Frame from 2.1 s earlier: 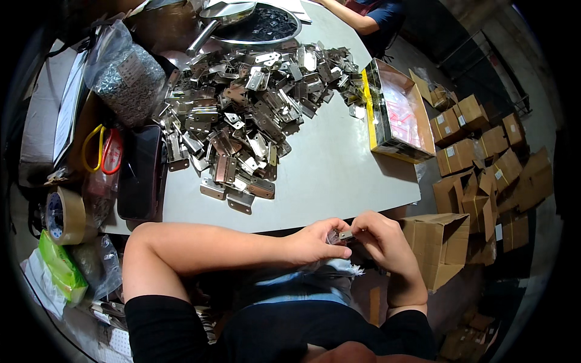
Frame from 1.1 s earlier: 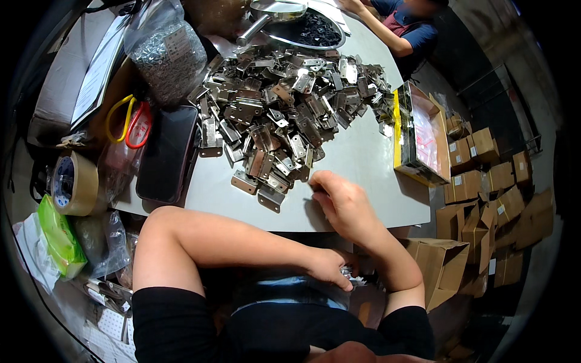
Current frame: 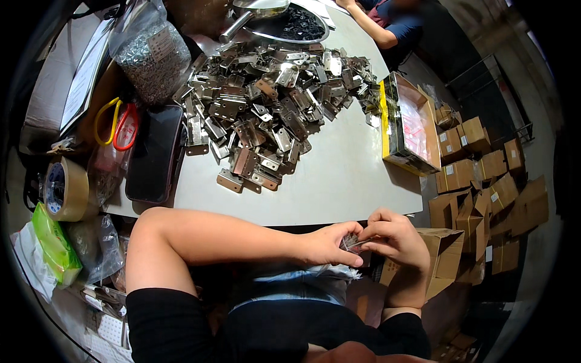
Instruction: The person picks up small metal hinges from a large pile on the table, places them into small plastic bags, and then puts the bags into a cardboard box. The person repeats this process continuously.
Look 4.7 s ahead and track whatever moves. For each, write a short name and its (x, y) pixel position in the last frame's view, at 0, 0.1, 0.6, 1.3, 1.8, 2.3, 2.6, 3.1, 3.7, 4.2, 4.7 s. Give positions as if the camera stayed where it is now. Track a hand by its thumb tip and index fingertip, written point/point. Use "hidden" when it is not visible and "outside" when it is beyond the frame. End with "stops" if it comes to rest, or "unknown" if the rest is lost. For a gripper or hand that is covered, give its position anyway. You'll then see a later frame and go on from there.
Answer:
small clear zip bag: (350, 243) (348, 244) (347, 256) (344, 255) (344, 256) (344, 256) (343, 256) (344, 257) (344, 256) (344, 249) (350, 237)
small metal hinge: hidden hidden hidden (329, 169) (339, 171) (342, 163) (346, 163) (352, 164) stops
small metal hinge: hidden hidden hidden (305, 171) (305, 171) (305, 171) (305, 171) (304, 186) (306, 184) (349, 250) hidden
left hand: (361, 264)/(366, 243) (360, 263)/(366, 241) (356, 276)/(359, 260) (353, 273)/(355, 256) (353, 276)/(352, 259) (353, 276)/(353, 259) (352, 276)/(353, 259) (352, 276)/(354, 260) (351, 275)/(353, 256) (354, 270)/(355, 248) (361, 260)/(368, 221)
right hand: (363, 246)/(366, 235) (355, 247)/(359, 236) (305, 165)/(293, 152) (333, 173)/(326, 159) (344, 178)/(339, 167) (341, 161)/(346, 155) (324, 167)/(326, 163) (321, 191)/(322, 185) (316, 185)/(315, 174) (359, 253)/(360, 242) (356, 250)/(361, 242)

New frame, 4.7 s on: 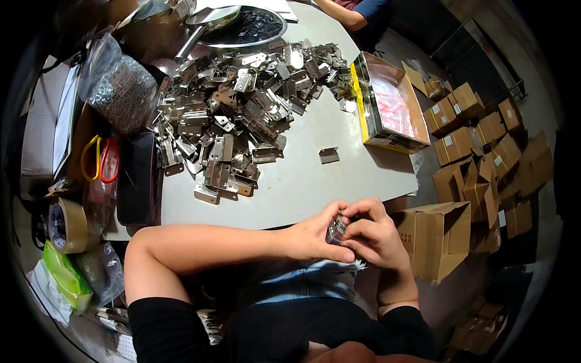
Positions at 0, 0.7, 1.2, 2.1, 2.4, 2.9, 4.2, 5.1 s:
small clear zip bag: (337, 231) (331, 193) (331, 200) hidden hidden hidden hidden hidden
small clear zip bag: hidden hidden hidden hidden hidden (379, 137) (336, 226) (337, 233)
left hand: (351, 253)/(356, 211) (331, 192)/(330, 184) (324, 189)/(320, 192) (322, 195)/(321, 188) (327, 198)/(324, 190) (334, 205)/(336, 189) (338, 221)/(336, 213) (347, 243)/(346, 224)
right hand: (345, 243)/(348, 235) (345, 198)/(349, 187) (343, 205)/(348, 201) (430, 166)/(433, 166) (384, 104)/(385, 96) (385, 147)/(383, 150) (342, 240)/(347, 217) (326, 116)/(327, 114)

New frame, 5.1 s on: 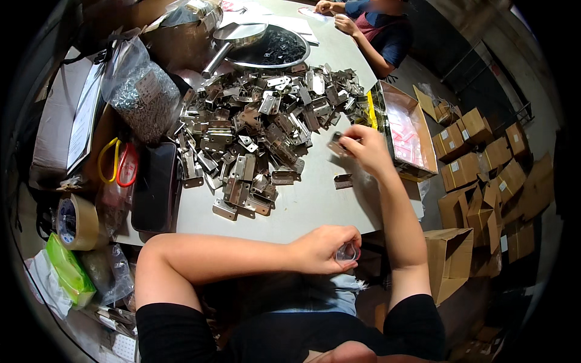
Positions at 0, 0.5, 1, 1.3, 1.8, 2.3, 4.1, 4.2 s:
small clear zip bag: (346, 254) (341, 251) (342, 253) (342, 254) (337, 250) (343, 257) (341, 267) (343, 269)
small metal hinge: (337, 143) (347, 179) (357, 174) (342, 186) hidden hidden hidden hidden
small metal hinge: (283, 178) (283, 178) (283, 178) (283, 178) (283, 178) (283, 178) (283, 178) (311, 177)
left hand: (354, 264)/(355, 246) (356, 268)/(357, 253) (356, 270)/(357, 256) (356, 270)/(357, 256) (356, 265)/(359, 254) (353, 275)/(353, 263) (358, 276)/(359, 271) (358, 278)/(360, 269)
right hand: (342, 142)/(343, 140) (350, 179)/(350, 175) (360, 175)/(359, 168) (348, 187)/(347, 181) (349, 252)/(343, 247) (319, 179)/(322, 172) (341, 211)/(341, 204) (325, 181)/(327, 172)

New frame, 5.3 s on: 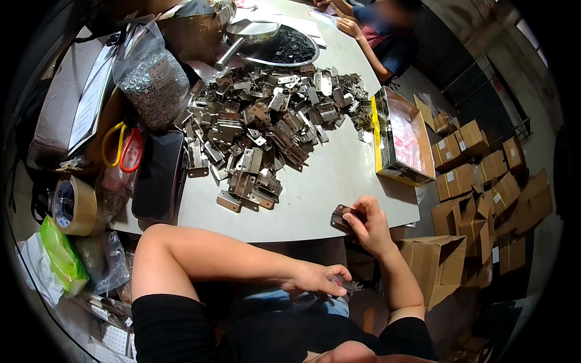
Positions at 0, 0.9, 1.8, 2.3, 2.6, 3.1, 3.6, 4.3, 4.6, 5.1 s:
small clear zip bag: (339, 282) (343, 259) (340, 256) (336, 254) (339, 255) (335, 257) (334, 261) (340, 262) (339, 259) (343, 262)
small metal hinge: hidden (317, 132) (339, 176) (337, 175) (341, 181) (325, 191) (326, 207) (346, 259) (340, 256) hidden
small metal hinge: hidden hidden (336, 190) (338, 194) (339, 197) (324, 200) (325, 212) (345, 261) (339, 258) hidden
left hand: (349, 293)/(349, 282) (353, 273)/(356, 260) (351, 272)/(353, 255) (351, 266)/(348, 257) (351, 269)/(350, 256) (348, 271)/(347, 257) (342, 276)/(346, 260) (350, 277)/(351, 266) (352, 278)/(350, 270) (353, 280)/(351, 270)
right hand: (347, 217)/(353, 203) (317, 135)/(320, 132) (337, 195)/(343, 186) (343, 181)/(347, 177) (348, 197)/(349, 190) (332, 193)/(337, 187) (333, 210)/(331, 198) (355, 261)/(352, 251) (344, 258)/(344, 251) (301, 154)/(307, 152)

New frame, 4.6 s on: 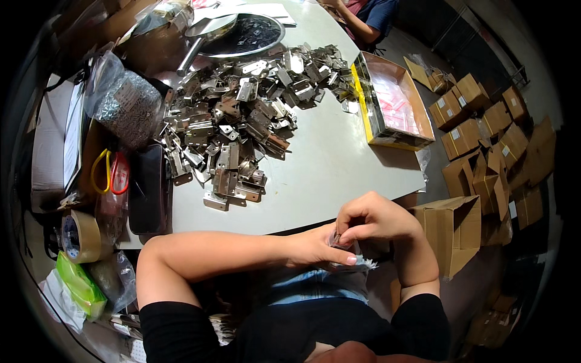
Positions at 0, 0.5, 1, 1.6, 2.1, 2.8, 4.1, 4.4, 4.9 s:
small clear zip bag: (340, 241) (346, 244) (345, 246) (345, 247) (344, 247) (341, 239) (335, 195) (339, 195) (339, 208)
small metal hinge: hidden hidden (342, 175) (336, 183) (322, 195) (338, 194) hidden hidden hidden
small metal hinge: hidden hidden (327, 173) (353, 170) stops
left hand: (356, 261)/(353, 251) (358, 262)/(356, 251) (360, 263)/(354, 252) (358, 265)/(354, 253) (359, 264)/(354, 252) (358, 251)/(353, 241) (340, 201)/(340, 176) (330, 191)/(332, 187) (325, 193)/(324, 197)
right hand: (343, 241)/(343, 233) (283, 138)/(290, 135) (352, 171)/(349, 162) (343, 185)/(342, 178) (330, 193)/(331, 185) (346, 188)/(344, 184) (350, 205)/(353, 198) (347, 199)/(354, 189) (356, 214)/(361, 210)

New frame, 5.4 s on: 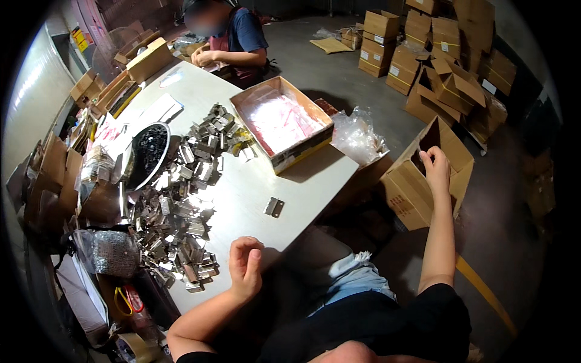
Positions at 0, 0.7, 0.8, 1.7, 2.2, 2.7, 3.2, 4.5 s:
small clear zip bag: hidden hidden hidden (266, 256) (267, 266) (268, 276) (281, 276) (291, 271)
small metal hinge: (273, 207) (273, 207) (273, 207) (273, 207) (273, 207) (273, 207) (278, 205) (265, 218)
left hand: (257, 251)/(254, 244) (261, 252)/(257, 245) (262, 252)/(258, 243) (260, 257)/(269, 252) (262, 266)/(261, 265) (279, 282)/(273, 259) (292, 287)/(291, 266) (297, 281)/(296, 257)
right hand: (422, 153)/(429, 158) (275, 132)/(280, 128) (276, 134)/(285, 133) (264, 257)/(272, 240) (273, 283)/(262, 264) (286, 300)/(274, 282) (276, 199)/(273, 192) (277, 221)/(275, 212)

